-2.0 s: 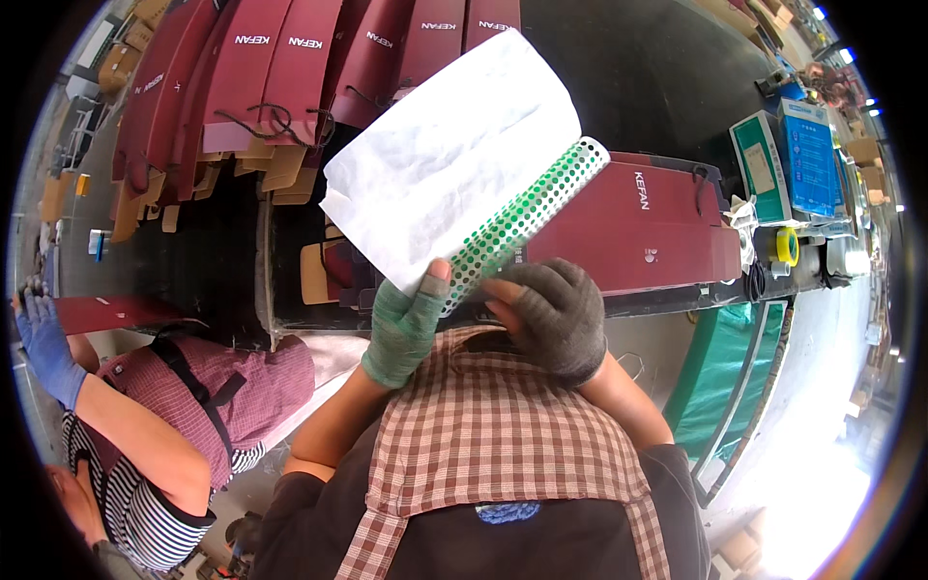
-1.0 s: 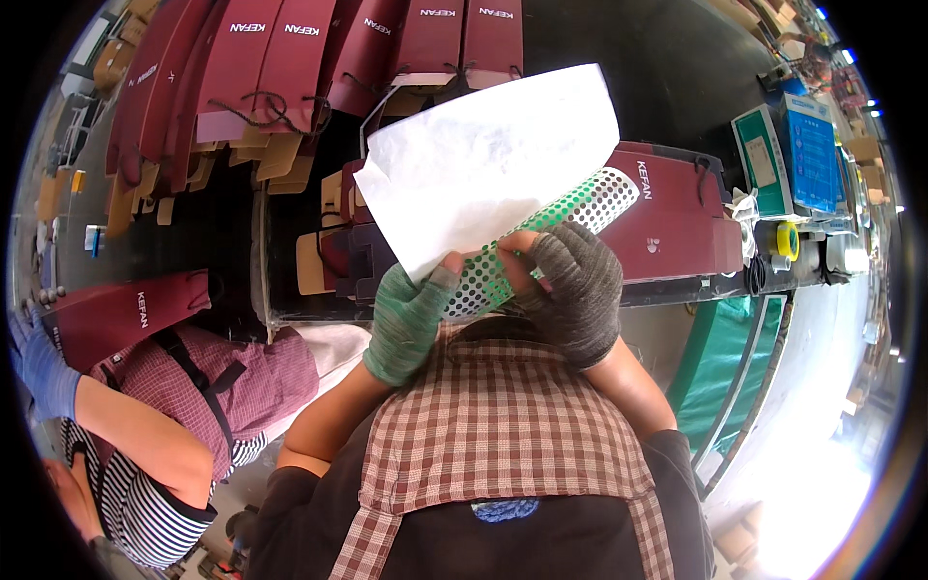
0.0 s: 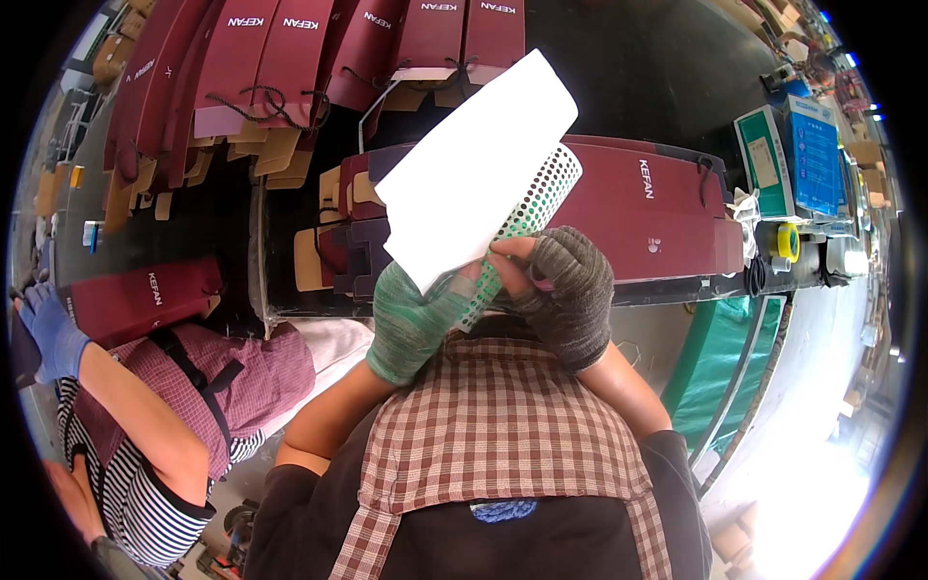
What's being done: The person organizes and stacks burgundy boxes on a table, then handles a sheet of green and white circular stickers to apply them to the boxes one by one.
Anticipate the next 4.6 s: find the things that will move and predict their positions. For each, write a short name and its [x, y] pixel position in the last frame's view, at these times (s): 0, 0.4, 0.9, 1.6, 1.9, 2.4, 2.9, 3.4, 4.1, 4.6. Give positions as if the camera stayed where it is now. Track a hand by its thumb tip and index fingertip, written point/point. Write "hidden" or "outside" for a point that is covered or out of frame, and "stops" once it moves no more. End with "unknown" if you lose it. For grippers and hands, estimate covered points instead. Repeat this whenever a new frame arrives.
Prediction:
green dot sticker sheet with white backing: [486, 181] [483, 175] [467, 178] [481, 183] [479, 183] [456, 178] [375, 147] [397, 154] [383, 157] [261, 155]
flat burgundy KEFAN box: [583, 206] [583, 206] [583, 206] [583, 206] [583, 206] [583, 206] [583, 206] [583, 206] [583, 206] [527, 209]
small green dot sticker: hidden hidden hidden [483, 252] [484, 253] [509, 227] [526, 211] [504, 243] stops
left hand: [477, 269]/[469, 244] [482, 273]/[471, 244] [477, 270]/[468, 247] [470, 261]/[461, 239] [470, 262]/[459, 240] [434, 236]/[431, 224] [355, 198]/[349, 187] [386, 190]/[379, 188] [371, 193]/[363, 186] [260, 198]/[260, 187]
right hand: [500, 263]/[506, 246] [498, 263]/[503, 246] [494, 263]/[500, 246] [492, 264]/[502, 247] [491, 262]/[500, 246] [560, 229]/[561, 219] [531, 216]/[534, 211] [511, 240]/[512, 237] [514, 237]/[525, 221] [550, 210]/[555, 147]

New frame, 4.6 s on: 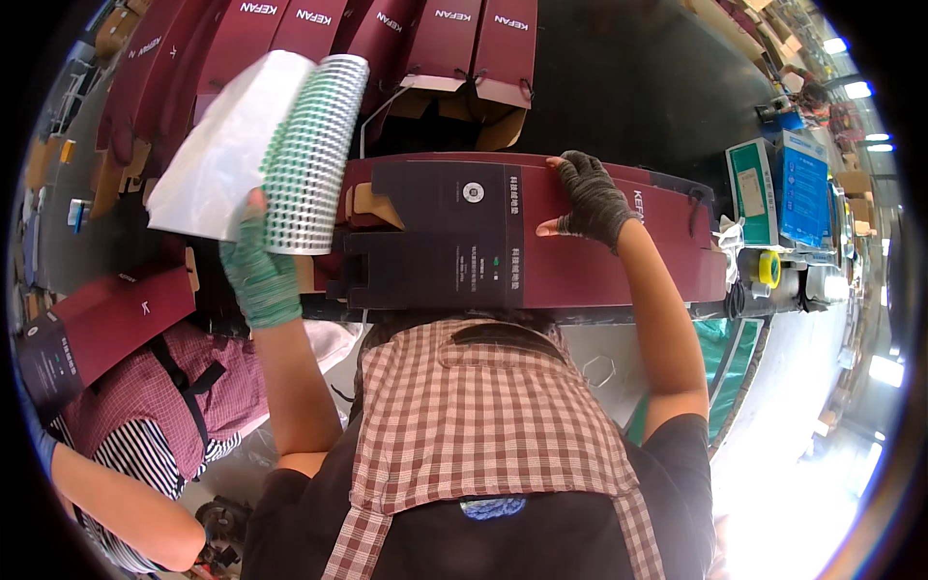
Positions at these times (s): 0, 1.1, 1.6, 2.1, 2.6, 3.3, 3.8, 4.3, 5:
green dot sticker sheet with white backing: [264, 152] [180, 169] [457, 174] [441, 210] [455, 196] [471, 196] [464, 202] [477, 215] [366, 182]
flat burgundy KEFAN box: [529, 232] [524, 236] [612, 247] stops
small green dot sticker: hidden hidden hidden hidden hidden hidden hidden [493, 282] [530, 269]
left hand: [260, 198]/[260, 186] [193, 215]/[201, 199] [431, 262]/[423, 222] [432, 256]/[439, 229] [439, 260]/[444, 231] [443, 268]/[449, 242] [448, 279]/[444, 253] [470, 293]/[460, 269] [324, 249]/[320, 232]
right hand: [544, 230]/[555, 168] [516, 304]/[499, 268] [479, 258]/[485, 233] [477, 255]/[485, 238] [484, 258]/[491, 240] [488, 273]/[492, 252] [488, 282]/[489, 263] [502, 288]/[506, 272] [537, 272]/[538, 266]

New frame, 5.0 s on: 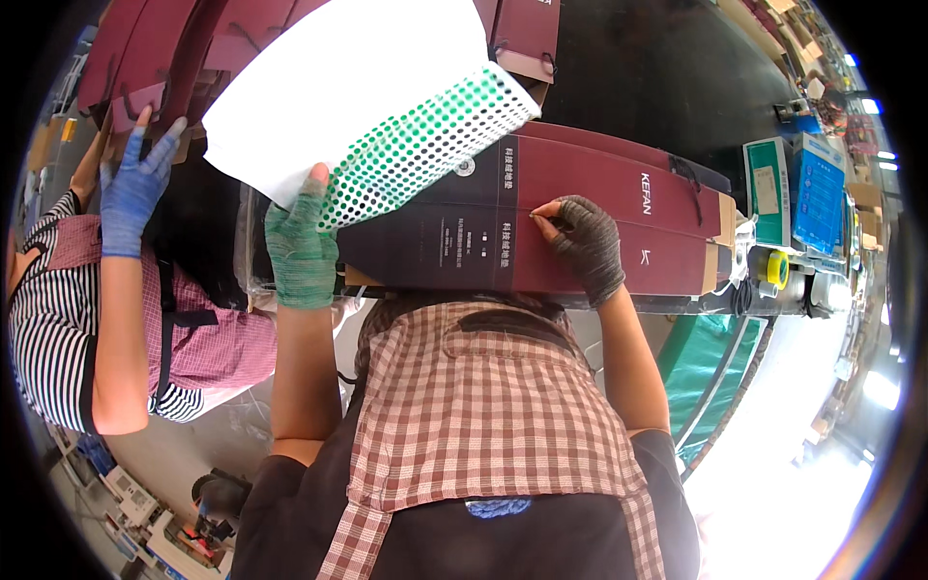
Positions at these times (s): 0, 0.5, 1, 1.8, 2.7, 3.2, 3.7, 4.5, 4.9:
green dot sticker sheet with white backing: [370, 113] [350, 108] [326, 228] [356, 94] [231, 155] [240, 253] [130, 327] [347, 160] [560, 122]
flat burgundy KEFAN box: [528, 212] [528, 212] [528, 212] [522, 177] [602, 158] [644, 49] outside [111, 135] [111, 135]
small green dot sticker: [531, 215] [481, 221] [474, 217] [464, 211] hidden hidden hidden hidden hidden
left hand: [320, 172]/[320, 161] [297, 161]/[308, 157] [299, 144]/[310, 134] [299, 148]/[314, 144] [187, 246]/[217, 204] [219, 311]/[233, 275] [154, 416]/[147, 372] [324, 221]/[319, 202] [558, 196]/[542, 169]
right hand: [538, 222]/[540, 217] [492, 226]/[493, 218] [494, 244]/[479, 222] [507, 255]/[500, 237] [696, 209]/[702, 193] [721, 94]/[715, 97] outside [539, 108]/[513, 106] [611, 182]/[583, 153]

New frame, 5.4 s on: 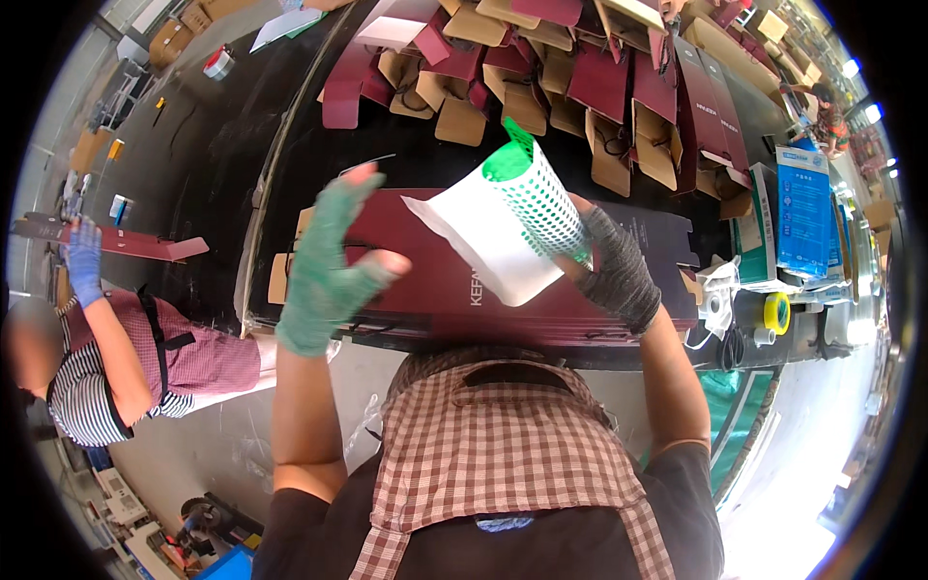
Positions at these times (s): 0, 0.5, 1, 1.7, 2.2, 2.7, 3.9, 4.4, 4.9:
green dot sticker sheet with white backing: [505, 220] [512, 269] [488, 276] [472, 261] [485, 258] [512, 269] [493, 274] [495, 260] [517, 258]
left hand: [413, 270]/[375, 181] [472, 289]/[470, 268] [468, 305]/[470, 269] [445, 256]/[444, 244] [437, 260]/[447, 251] [484, 292]/[486, 269] [475, 289]/[483, 271] [429, 253]/[449, 238] [480, 293]/[485, 271]
right hand: [557, 256]/[562, 195] [555, 243]/[550, 221] [516, 247]/[519, 216] [563, 242]/[569, 220] [508, 290]/[503, 274] [503, 285]/[508, 260] [484, 287]/[493, 244] [548, 293]/[582, 243] [506, 319]/[482, 286]

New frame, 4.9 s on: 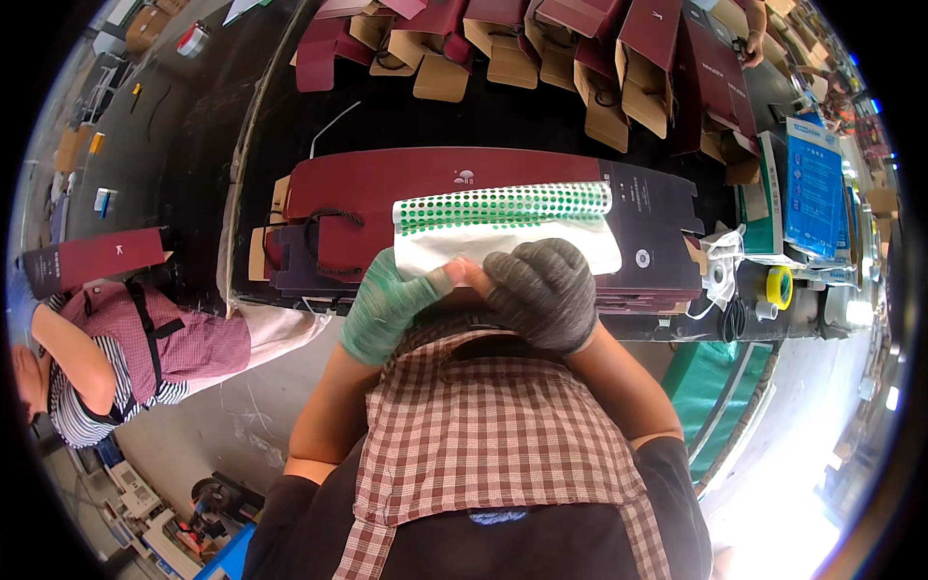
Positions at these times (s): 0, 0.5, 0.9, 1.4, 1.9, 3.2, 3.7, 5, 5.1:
green dot sticker sheet with white backing: [505, 226] [494, 238] [492, 235] [490, 234] [481, 231] [525, 228] [528, 233] [495, 207] [494, 206]
small green dot sticker: hidden hidden hidden hidden hidden hidden [538, 253] [620, 197] [619, 197]
left hand: [461, 268]/[468, 240] [446, 266]/[455, 252] [465, 264]/[465, 250] [466, 268]/[465, 249] [471, 269]/[465, 243] [524, 260]/[514, 236] [526, 262]/[516, 241] [484, 232]/[465, 207] [485, 230]/[465, 205]
right hand: [493, 292]/[466, 258] [504, 301]/[481, 271] [494, 294]/[480, 269] [513, 267]/[504, 242] [507, 263]/[504, 244] [544, 256]/[548, 243] [544, 259]/[552, 249] [624, 201]/[625, 197] [624, 200]/[627, 195]

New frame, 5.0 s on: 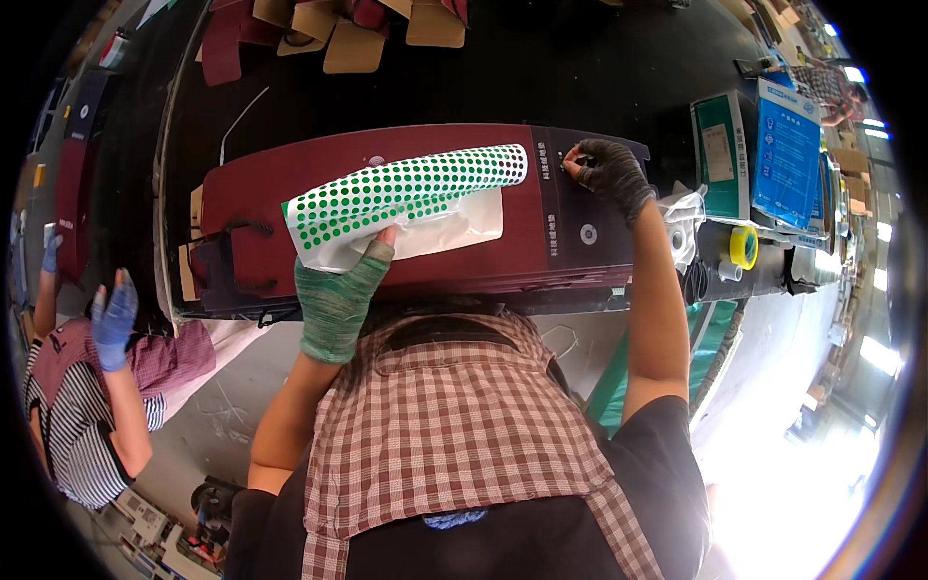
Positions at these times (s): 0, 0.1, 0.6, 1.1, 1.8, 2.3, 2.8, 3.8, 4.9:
green dot sticker sheet with white backing: [403, 203] [402, 201] [338, 180] [254, 172] [455, 218] [506, 237] [495, 239] [483, 243] [408, 175]
flat burgundy KEFAN box: [450, 258] [450, 258] [452, 222] [471, 244] [461, 201] stops
small green dot sticker: hidden hidden hidden hidden hidden hidden hidden [509, 255] [553, 167]
left hand: [393, 235]/[369, 206] [393, 233]/[369, 205] [314, 215]/[270, 188] [211, 247]/[184, 219] [429, 251]/[412, 219] [494, 278]/[483, 237] [485, 270]/[470, 237] [476, 273]/[458, 238] [384, 193]/[361, 172]
right hand: [567, 167]/[568, 162] [567, 166]/[570, 161] [561, 179]/[556, 129] [609, 194]/[609, 141] [563, 308]/[581, 286] [505, 268]/[520, 243] [515, 270]/[536, 260] [519, 265]/[529, 259] [561, 171]/[562, 167]

